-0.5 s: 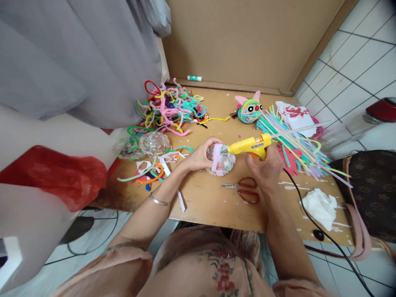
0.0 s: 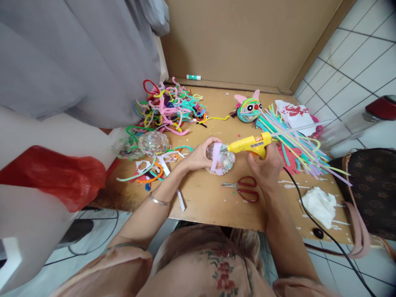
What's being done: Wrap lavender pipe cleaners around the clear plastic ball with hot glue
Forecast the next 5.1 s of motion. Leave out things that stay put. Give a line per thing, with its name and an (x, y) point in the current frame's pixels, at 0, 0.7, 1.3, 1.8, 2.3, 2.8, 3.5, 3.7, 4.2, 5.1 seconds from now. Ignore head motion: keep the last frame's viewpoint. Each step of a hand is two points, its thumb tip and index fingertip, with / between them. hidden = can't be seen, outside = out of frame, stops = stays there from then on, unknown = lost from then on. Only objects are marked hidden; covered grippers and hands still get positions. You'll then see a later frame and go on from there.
yellow hot glue gun: (254, 144) (253, 144) (253, 144) (254, 144) (254, 144) (254, 144) (254, 144) (256, 144) (258, 149) (257, 152)
lavender pipe cleaner: (215, 158) (215, 157) (216, 157) (216, 158) (216, 158) (216, 158) (216, 158) (216, 158) (218, 159) (241, 174)
right hand: (251, 153)/(257, 150) (251, 154)/(257, 151) (252, 154)/(257, 150) (253, 154)/(258, 151) (254, 153)/(257, 151) (254, 153)/(258, 153) (254, 154)/(259, 152) (254, 154)/(259, 151) (253, 153)/(264, 153) (237, 172)/(229, 167)

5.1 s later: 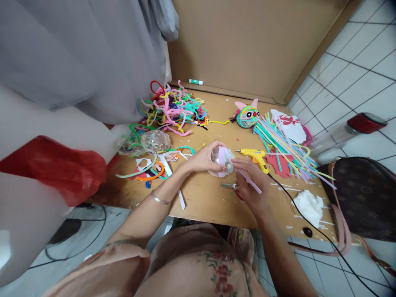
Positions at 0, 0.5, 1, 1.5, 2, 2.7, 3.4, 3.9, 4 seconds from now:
lavender pipe cleaner: (243, 174) (235, 179) (235, 179) (234, 179) (234, 179) (234, 178) (232, 175) stops
left hand: (225, 170)/(225, 150) (224, 169)/(224, 149) (226, 170)/(224, 149) (226, 169)/(224, 150) (227, 170)/(226, 149) (229, 168)/(229, 145) (229, 164)/(228, 153) (229, 164)/(229, 157) (229, 164)/(229, 157)
right hand: (238, 172)/(232, 167) (232, 174)/(228, 172) (231, 174)/(227, 173) (230, 174)/(226, 174) (229, 174)/(225, 173) (229, 174)/(225, 172) stops

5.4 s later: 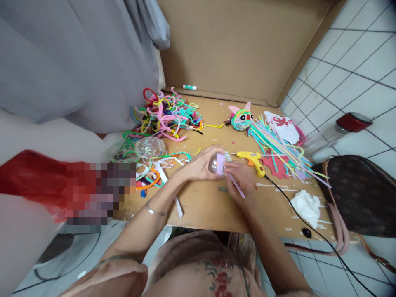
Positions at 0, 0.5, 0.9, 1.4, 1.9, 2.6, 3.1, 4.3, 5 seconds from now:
lavender pipe cleaner: (231, 177) (230, 176) (229, 176) (223, 170) (221, 167) (224, 172) (223, 173) (229, 157) (220, 156)
left hand: (220, 178)/(225, 156) (221, 178)/(225, 158) (222, 178)/(225, 158) (220, 175)/(221, 153) (221, 174)/(220, 153) (220, 175)/(220, 152) (219, 177)/(219, 153) (220, 172)/(220, 152) (219, 166)/(216, 148)
right hand: (227, 174)/(223, 172) (227, 173)/(223, 172) (225, 173)/(223, 171) (237, 158)/(233, 154) (236, 158)/(235, 153) (224, 170)/(216, 167) (223, 169)/(216, 169) (225, 157)/(223, 156) (229, 162)/(227, 158)

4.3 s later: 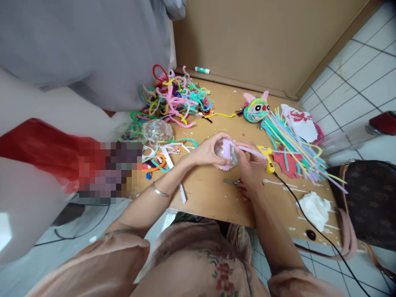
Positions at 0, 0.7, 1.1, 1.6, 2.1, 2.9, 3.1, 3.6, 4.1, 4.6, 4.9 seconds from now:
yellow hot glue gun: (265, 153) (265, 153) (265, 153) (265, 153) (265, 153) (265, 153) (265, 153) (265, 153) (263, 153) (282, 141) (274, 145)
lavender pipe cleaner: (241, 148) (230, 147) (232, 153) (238, 159) (242, 157) (223, 151) (222, 148) stops
right hand: (236, 148)/(234, 147) (240, 154)/(238, 149) (232, 160)/(235, 149) (237, 158)/(232, 154) (237, 155)/(233, 154) (245, 153)/(242, 151) (246, 154)/(242, 153) (268, 152)/(271, 153) (257, 157)/(268, 157) (260, 150)/(274, 147) (255, 153)/(264, 154)

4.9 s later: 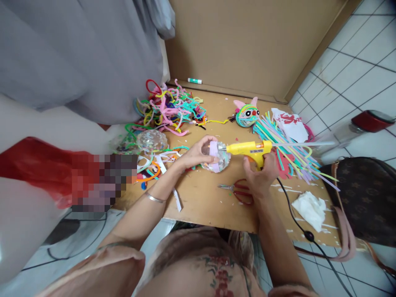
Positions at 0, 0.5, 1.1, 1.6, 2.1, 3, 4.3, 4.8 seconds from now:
yellow hot glue gun: (254, 149) (249, 149) (246, 150) (246, 151) (246, 151) (246, 151) (248, 151) (250, 152)

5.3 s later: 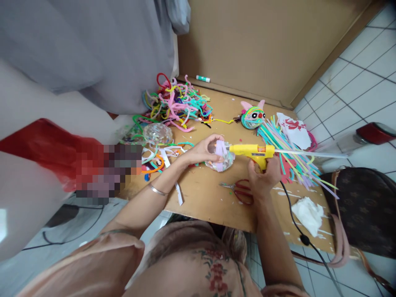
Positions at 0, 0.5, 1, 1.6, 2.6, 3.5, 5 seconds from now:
yellow hot glue gun: (256, 152) (256, 151) (256, 151) (256, 151) (266, 147) (267, 156) (267, 156)
lavender pipe cleaner: (220, 152) (220, 151) (220, 152) (220, 151) (219, 152) (222, 153) (229, 161)
right hand: (252, 160)/(258, 161) (253, 160)/(259, 161) (252, 160)/(258, 161) (253, 160)/(258, 161) (256, 153)/(262, 158) (235, 158)/(237, 140) (230, 164)/(227, 163)

